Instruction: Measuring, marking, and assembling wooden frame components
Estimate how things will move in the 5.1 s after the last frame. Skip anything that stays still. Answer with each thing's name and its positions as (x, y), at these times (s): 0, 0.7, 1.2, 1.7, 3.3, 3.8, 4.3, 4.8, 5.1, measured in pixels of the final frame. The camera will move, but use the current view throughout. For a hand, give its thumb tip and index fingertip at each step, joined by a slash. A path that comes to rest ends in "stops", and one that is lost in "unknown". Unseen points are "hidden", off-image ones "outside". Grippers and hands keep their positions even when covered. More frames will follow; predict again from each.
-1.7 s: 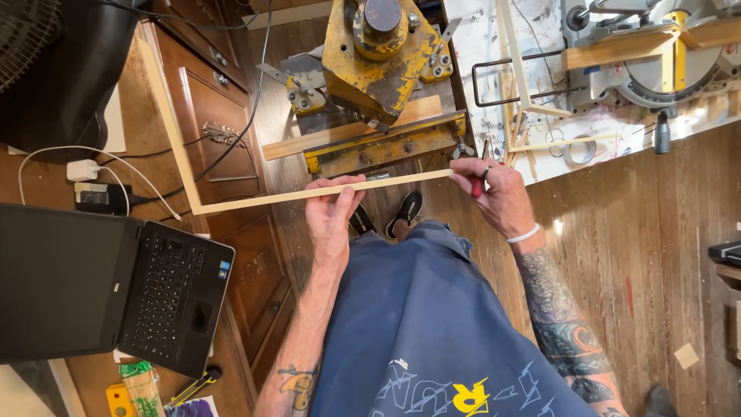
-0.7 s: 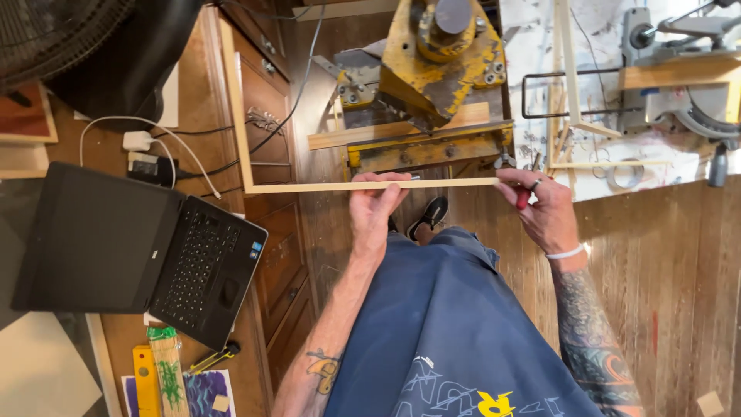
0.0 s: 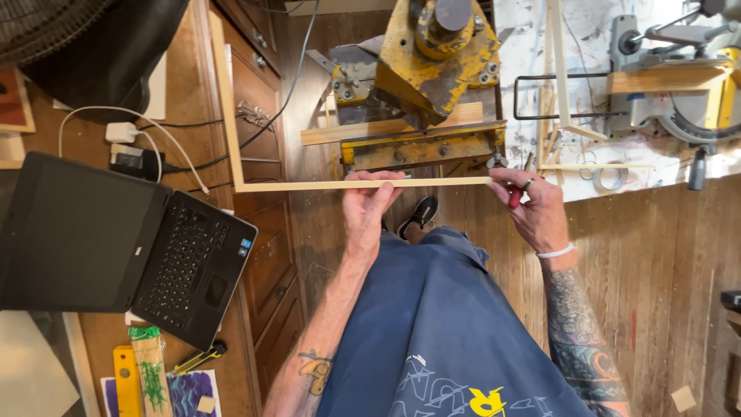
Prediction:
L-shaped wooden frame half: (274, 186) (278, 195) (292, 208) (302, 239) (297, 160) (280, 144) (305, 115) (380, 41) (336, 55)
L-shaped pale wooden frame half: (562, 93) (562, 93) (562, 93) (562, 93) (740, 182) outside outside outside outside
small red-handled pliers: (516, 193) (517, 210) (585, 174) (573, 159) hidden hidden hidden hidden hidden
left hand: (388, 183)/(376, 178) (390, 195)/(376, 188) (394, 212)/(379, 202) (409, 220)/(390, 214) (404, 207)/(394, 195) (391, 212)/(383, 197) (395, 207)/(392, 184) (416, 190)/(427, 152) (402, 193)/(410, 163)
right hand: (485, 185)/(484, 172) (490, 195)/(491, 182) (575, 164)/(577, 160) (579, 137)/(575, 148) outside outside outside outside outside

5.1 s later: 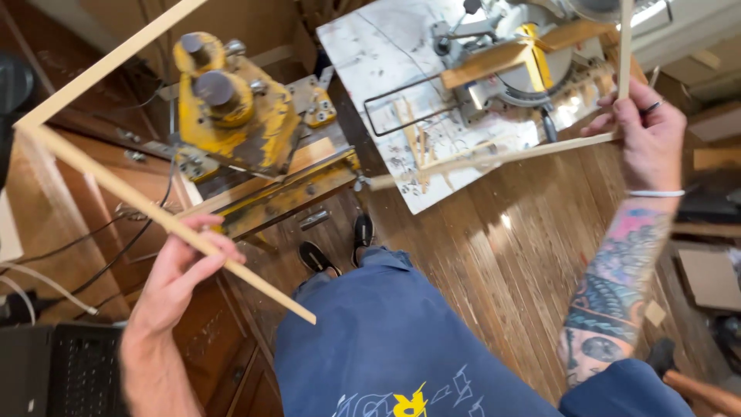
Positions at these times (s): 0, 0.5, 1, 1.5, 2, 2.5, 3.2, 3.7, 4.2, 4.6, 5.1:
L-shaped wooden frame half: (79, 160) (90, 178) (97, 236) (132, 210) (138, 215) (95, 194) (127, 157) (150, 137) (168, 134) (150, 135) (140, 128)
L-shaped pale wooden frame half: (585, 142) (456, 138) (398, 111) (395, 107) (395, 101) stops
L-shaped wooden frame half: (440, 166) (440, 166) (440, 166) (440, 166) (447, 160) (401, 186) (530, 133) (505, 128) (486, 120) (556, 104) (555, 132)
small red-handled pliers: hidden hidden hidden hidden hidden hidden hidden hidden hidden (552, 85) (542, 135)
left hand: (222, 256)/(225, 224) (231, 260)/(227, 229) (230, 287)/(214, 256) (263, 268)/(248, 240) (262, 265)/(247, 237) (263, 257)/(251, 228) (276, 239)/(268, 199) (283, 232)/(280, 191) (291, 234)/(289, 192) (277, 230)/(276, 195) (267, 226)/(267, 191)
right hand: (615, 98)/(607, 85) (482, 163)/(478, 164) (424, 129)/(421, 129) (417, 129)/(415, 132) (410, 170)/(416, 158) (429, 197)/(425, 197) (550, 126)/(546, 116) (518, 122)/(516, 101) (507, 109)/(492, 93) (582, 95)/(557, 94) (586, 129)/(580, 134)

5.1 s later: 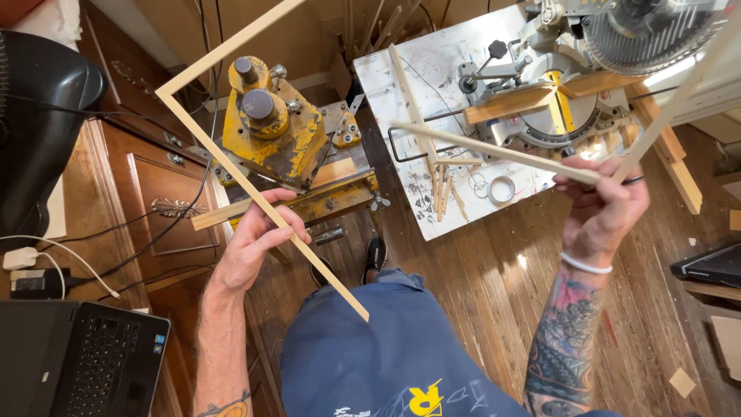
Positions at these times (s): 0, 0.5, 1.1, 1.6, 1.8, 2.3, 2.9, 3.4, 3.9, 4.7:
L-shaped wooden frame half: (195, 129) (189, 116) (185, 106) (172, 116) (166, 118) (169, 98) (233, 98) (245, 100) (212, 84) (186, 76)
L-shaped wooden frame half: (573, 173) (522, 184) (474, 200) (435, 218) (435, 217) (475, 213) (453, 202) (477, 190) (466, 208) (502, 214)
small red-handled pliers: (558, 173) (549, 210) (492, 230) (454, 244) (456, 242) (500, 221) (465, 214) (490, 199) (486, 217) (519, 221)
left hand: (289, 228)/(293, 197) (286, 224)/(290, 185) (291, 214)/(291, 175) (290, 209)/(287, 173) (285, 211)/(282, 175) (244, 220)/(250, 185) (266, 222)/(279, 186) (273, 218)/(284, 182) (265, 205)/(272, 170) (250, 202)/(254, 163)
right hand: (600, 171)/(594, 175) (553, 192)/(545, 191) (498, 211)/(494, 216) (456, 229)/(457, 237) (457, 228)/(459, 240) (504, 193)/(488, 173) (461, 184)/(445, 165) (488, 173)/(467, 152) (490, 193)/(475, 176) (535, 188)/(505, 175)

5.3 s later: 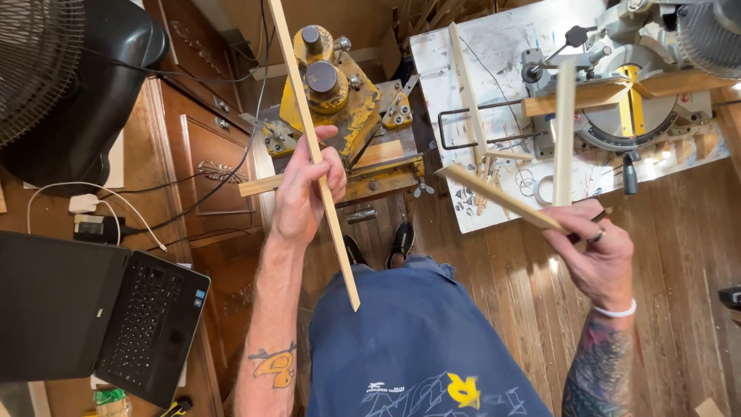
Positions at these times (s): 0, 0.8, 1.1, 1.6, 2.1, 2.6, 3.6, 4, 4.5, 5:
L-shaped wooden frame half: (282, 29) (290, 38) (293, 54) (335, 71) (397, 77) (372, 69) (386, 136) (386, 72) (404, 99) (418, 100)
L-shaped wooden frame half: (542, 220) (561, 178) (538, 211) (534, 255) (567, 241) (569, 232) (553, 240) stops
small red-handled pliers: hidden hidden (552, 218) (548, 267) (586, 247) hidden hidden hidden hidden hidden
left hand: (327, 163)/(336, 133) (334, 179)/(342, 150) (330, 193)/(340, 163) (357, 198)/(360, 186) (394, 185)/(400, 172) (377, 169)/(390, 169) (388, 168)/(398, 173) (381, 171)/(405, 171) (383, 184)/(418, 180) (392, 183)/(426, 183)
right hand: (544, 231)/(547, 217) (567, 191)/(569, 174) (569, 180)/(552, 179) (567, 248)/(549, 241) (607, 220)/(581, 211) (585, 191)/(558, 185) (537, 195)/(519, 206) (527, 200)/(517, 210) (534, 208)/(514, 209) (533, 206)/(511, 206)

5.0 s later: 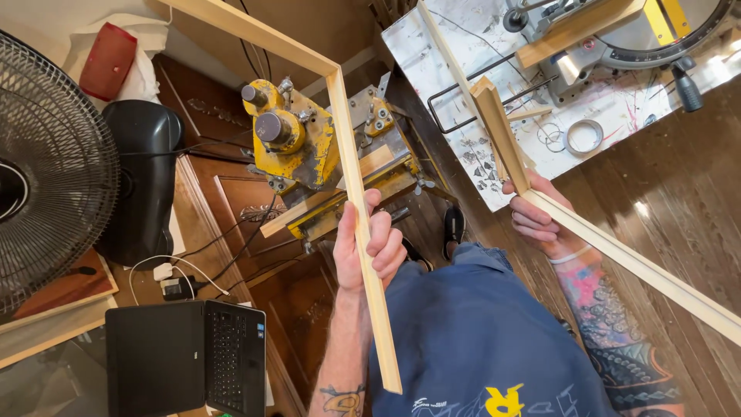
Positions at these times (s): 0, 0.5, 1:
L-shaped wooden frame half: (344, 122) (340, 110) (314, 110)
right hand: (528, 177)/(500, 185) (525, 173)/(499, 184) (530, 156)/(508, 179)

